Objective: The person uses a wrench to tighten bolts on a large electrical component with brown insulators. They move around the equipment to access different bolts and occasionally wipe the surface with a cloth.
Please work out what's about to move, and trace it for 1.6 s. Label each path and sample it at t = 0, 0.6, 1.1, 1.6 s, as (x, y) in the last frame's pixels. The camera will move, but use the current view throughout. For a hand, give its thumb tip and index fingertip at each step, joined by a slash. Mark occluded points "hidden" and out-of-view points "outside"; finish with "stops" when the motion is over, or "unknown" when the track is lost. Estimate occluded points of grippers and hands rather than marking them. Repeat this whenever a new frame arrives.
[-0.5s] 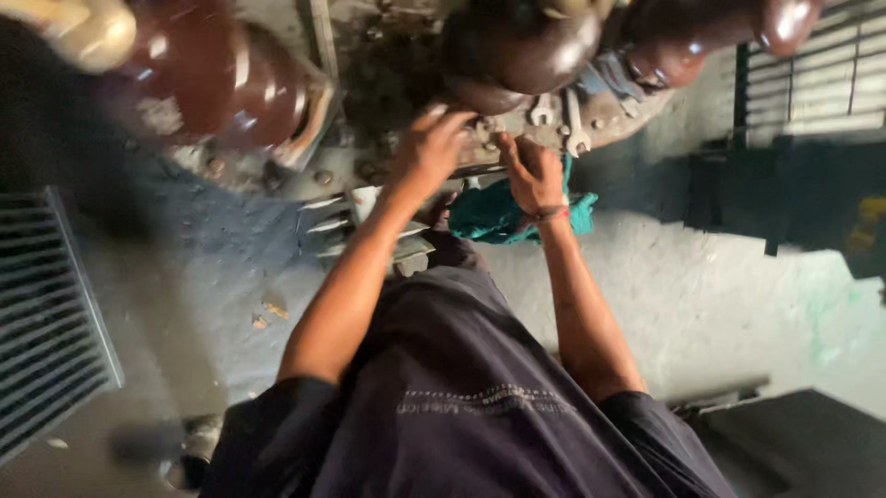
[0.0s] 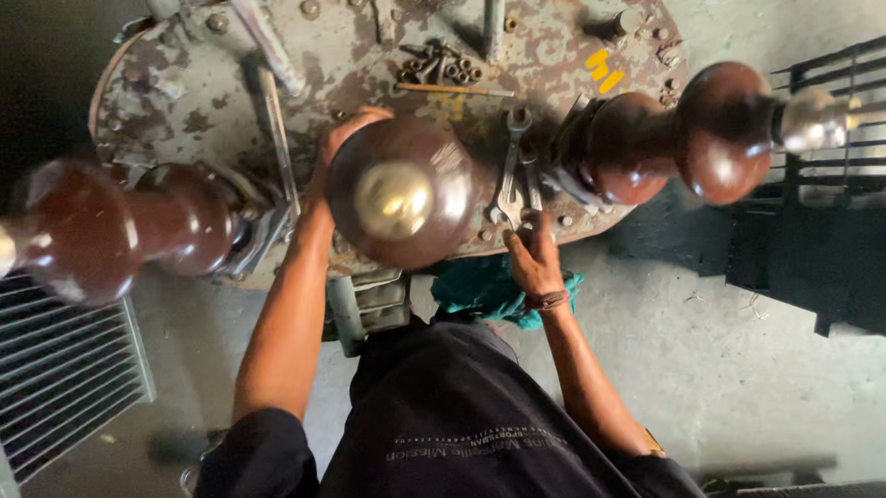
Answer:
small steel open-ended wrench: (533, 191) (491, 152) (466, 123) (493, 128)
left hand: (387, 140)/(390, 121) (405, 169)/(408, 148) (435, 156)/(445, 132) (439, 150)/(453, 127)
right hand: (513, 228)/(521, 214) (492, 141)/(498, 175) (466, 137)/(486, 115) (503, 139)/(523, 124)

